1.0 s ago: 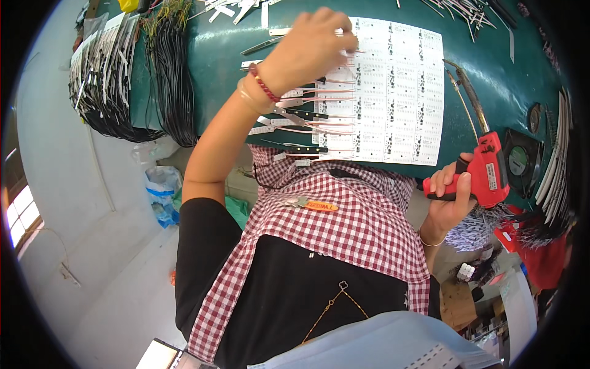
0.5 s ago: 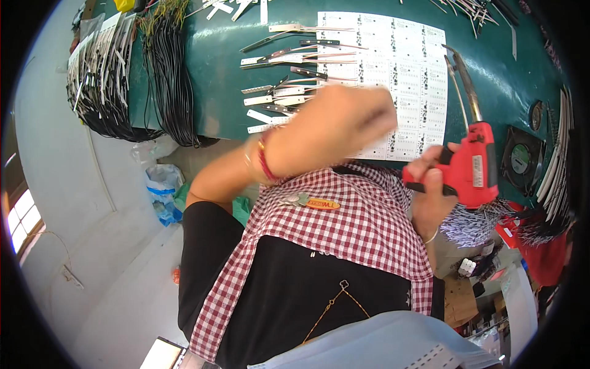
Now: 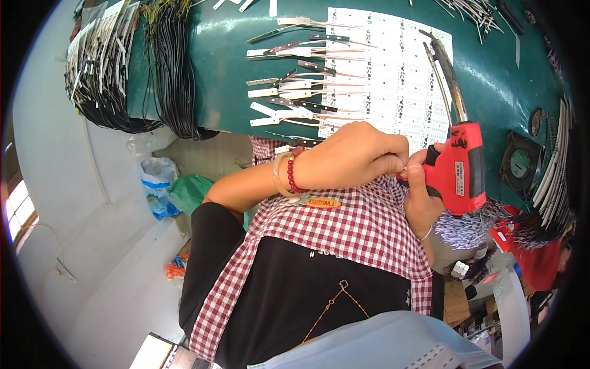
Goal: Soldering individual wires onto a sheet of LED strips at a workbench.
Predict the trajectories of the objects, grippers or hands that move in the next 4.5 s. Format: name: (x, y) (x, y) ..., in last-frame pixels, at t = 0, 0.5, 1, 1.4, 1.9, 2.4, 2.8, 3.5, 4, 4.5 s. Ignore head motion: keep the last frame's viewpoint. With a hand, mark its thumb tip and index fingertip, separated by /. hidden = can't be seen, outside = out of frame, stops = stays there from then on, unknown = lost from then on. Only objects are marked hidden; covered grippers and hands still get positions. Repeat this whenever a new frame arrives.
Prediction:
red soldering gun: (460, 166) (457, 145) (466, 143) (462, 137) (442, 123) (439, 122) (439, 120) (440, 122) (467, 134) (463, 136)
left hand: (397, 167)/(397, 164) (353, 65)/(349, 63) (366, 42)/(360, 36) (359, 41)/(351, 38) (354, 42)/(344, 43) (354, 42)/(346, 43) (353, 41)/(346, 43) (355, 43)/(348, 44) (356, 43)/(347, 44) (352, 41)/(343, 40)
right hand: (412, 165)/(436, 140) (430, 155)/(438, 135) (439, 152)/(444, 132) (433, 147)/(439, 128) (417, 139)/(422, 123) (412, 140)/(415, 131) (415, 138)/(420, 127) (415, 139)/(419, 132) (437, 145)/(442, 126) (434, 146)/(438, 130)

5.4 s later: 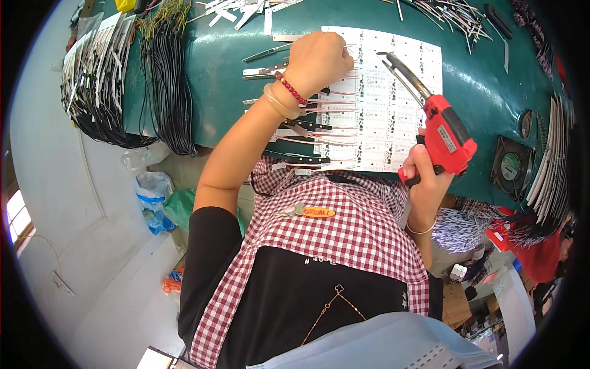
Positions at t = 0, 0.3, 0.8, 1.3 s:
red soldering gun: (445, 133) (463, 142) (491, 174) (494, 186)
left hand: (343, 56)/(336, 57) (335, 52)/(329, 52) (429, 12)/(421, 10) outside
right hand: (418, 147)/(422, 131) (436, 152)/(440, 138) (465, 174)/(472, 160) (472, 185)/(478, 172)

